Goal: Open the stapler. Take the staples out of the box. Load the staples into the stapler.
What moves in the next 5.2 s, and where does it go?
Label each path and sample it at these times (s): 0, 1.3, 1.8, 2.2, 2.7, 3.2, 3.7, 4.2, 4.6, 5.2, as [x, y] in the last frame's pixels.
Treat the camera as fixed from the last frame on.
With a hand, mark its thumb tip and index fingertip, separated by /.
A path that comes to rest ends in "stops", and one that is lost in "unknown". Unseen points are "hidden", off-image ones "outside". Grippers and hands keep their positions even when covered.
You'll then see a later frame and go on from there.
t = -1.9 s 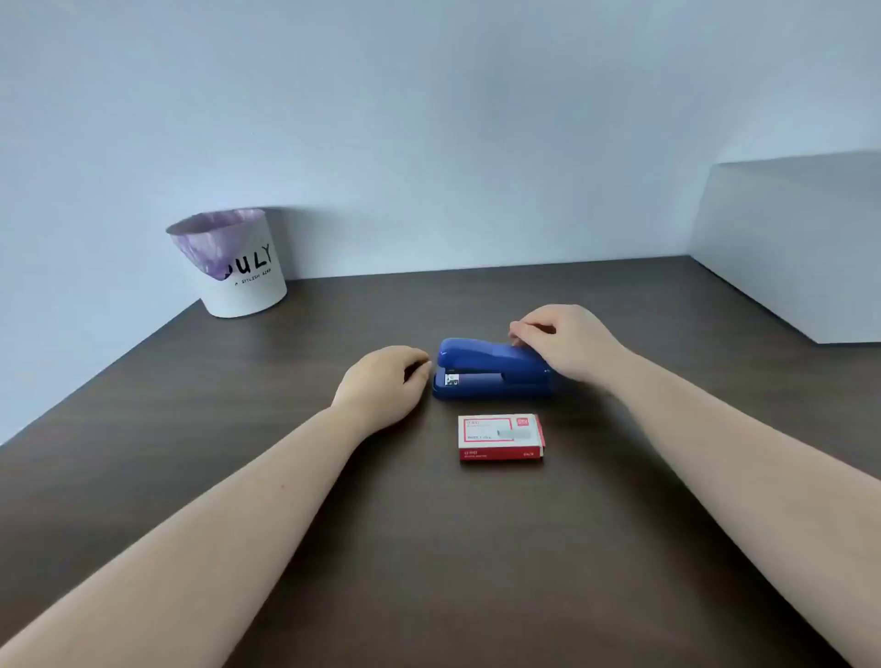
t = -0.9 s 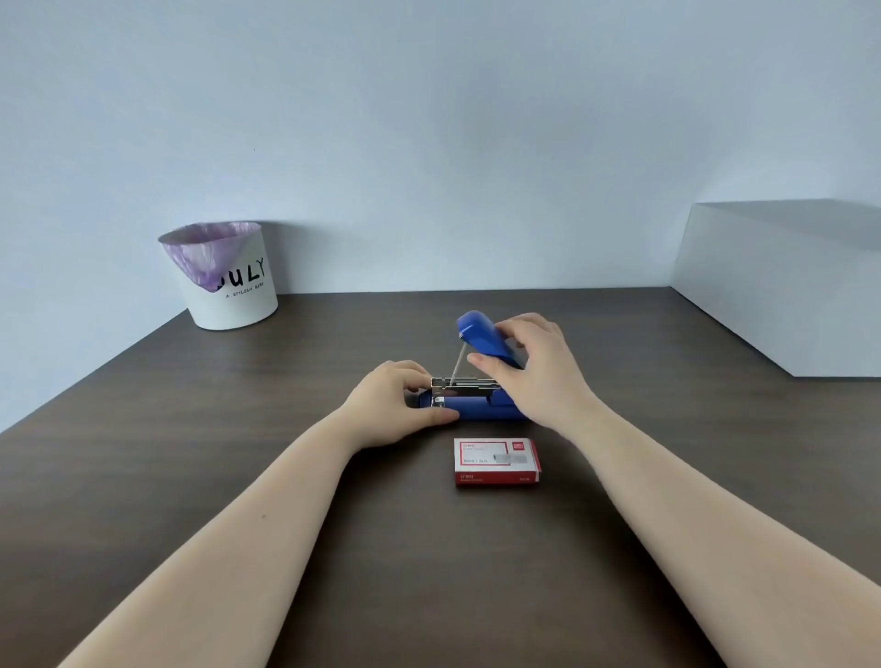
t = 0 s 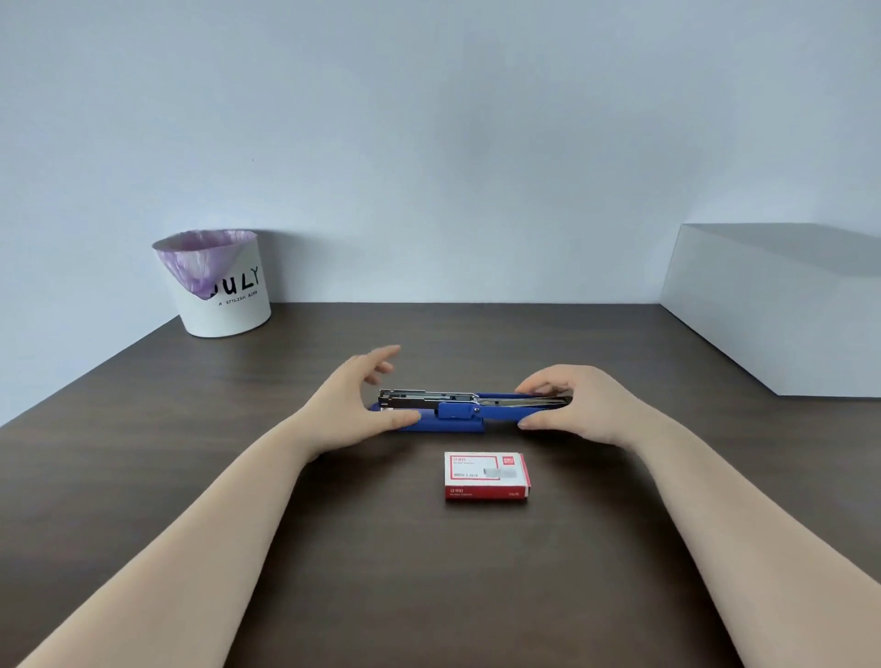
red and white staple box: [486, 475] [467, 444] [442, 450] [440, 434] [440, 442] [443, 459] [443, 467] stops
strip of metal staples: hidden hidden [476, 458] [489, 459] [494, 465] [500, 423] [507, 434] [481, 444] [473, 445] [439, 390]
left hand: [414, 411]/[403, 355] [463, 468]/[459, 431] [430, 465]/[432, 432] [429, 451]/[438, 415] [432, 457]/[440, 422] [428, 476]/[433, 438] [426, 483]/[426, 448] [432, 486]/[429, 449] [441, 494]/[436, 449] [377, 384]/[377, 386]
right hand: [520, 424]/[516, 395] [492, 476]/[478, 431] [502, 492]/[499, 451] [488, 471]/[478, 423] [499, 461]/[488, 461] [497, 429]/[505, 426] [514, 441]/[517, 438] [487, 453]/[490, 448] [479, 456]/[480, 450] [445, 381]/[434, 385]

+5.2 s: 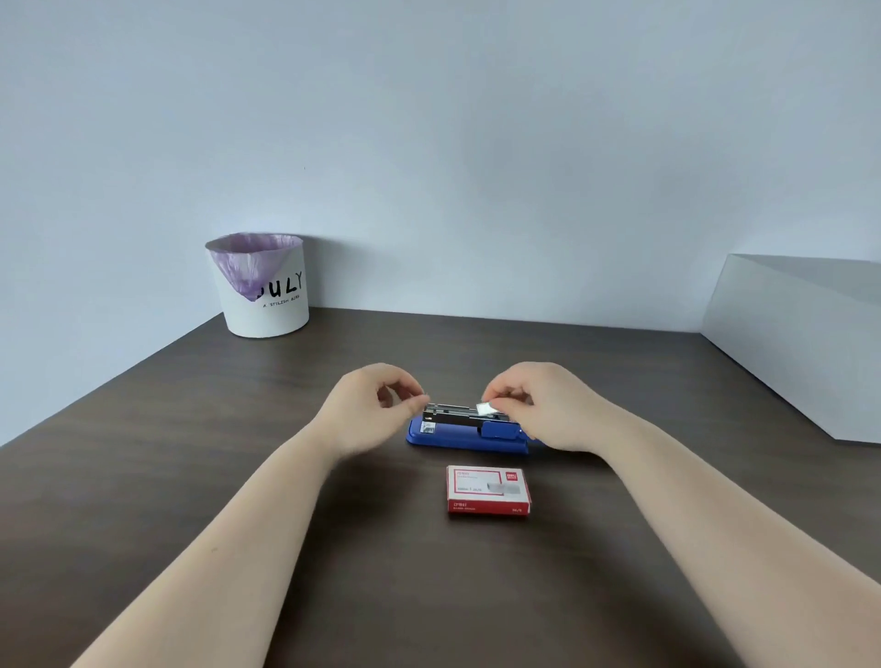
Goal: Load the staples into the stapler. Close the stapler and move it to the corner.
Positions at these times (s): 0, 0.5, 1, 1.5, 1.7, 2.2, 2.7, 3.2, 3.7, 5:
blue stapler: [476, 428] [476, 428] [478, 431] [477, 432] [477, 431] [475, 433] [470, 432] [480, 431] [492, 430] [545, 406]
strip of metal staples: [487, 409] [488, 377] [463, 410] [459, 408] [456, 407] [451, 409] hidden hidden hidden hidden
left hand: [424, 399]/[424, 400] [423, 399]/[427, 394] [435, 435]/[437, 411] [431, 439]/[434, 413] [432, 438]/[433, 415] [431, 439]/[434, 417] [430, 440]/[432, 418] [433, 443]/[434, 421] [433, 440]/[433, 421] [492, 379]/[480, 388]
right hand: [494, 401]/[482, 404] [490, 388]/[475, 374] [467, 408]/[464, 405] [463, 407]/[458, 405] [459, 402]/[455, 401] [455, 406]/[447, 402] [475, 410]/[484, 432] [484, 424]/[484, 401] [560, 420]/[571, 391] [580, 412]/[584, 407]

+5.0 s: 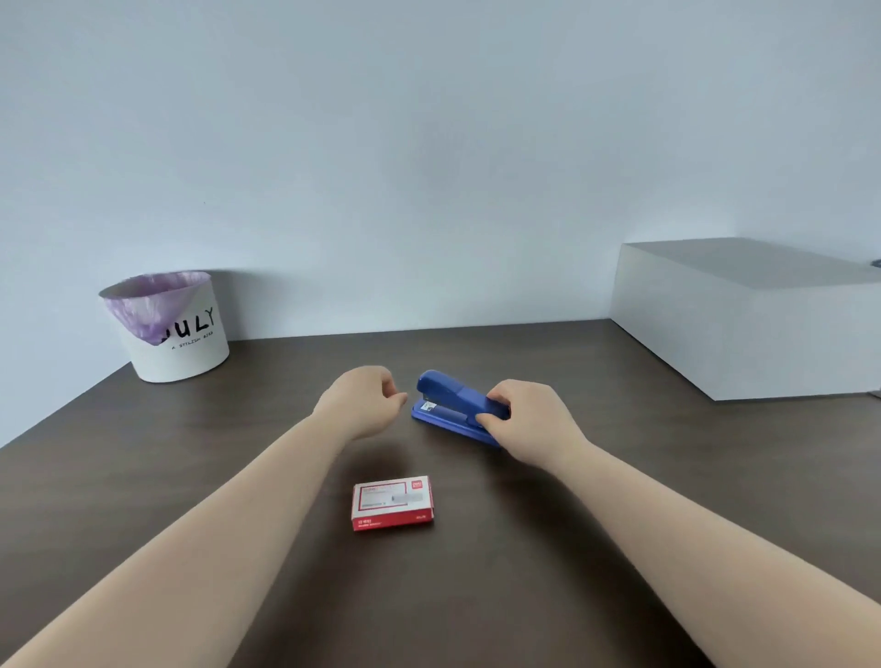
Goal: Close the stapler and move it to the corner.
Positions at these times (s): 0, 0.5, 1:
blue stapler: [461, 409] [597, 366] [624, 329]
left hand: [400, 391]/[389, 402] [573, 381]/[570, 386] [583, 358]/[575, 366]
right hand: [482, 411]/[488, 406] [621, 374]/[624, 376] [646, 337]/[645, 336]

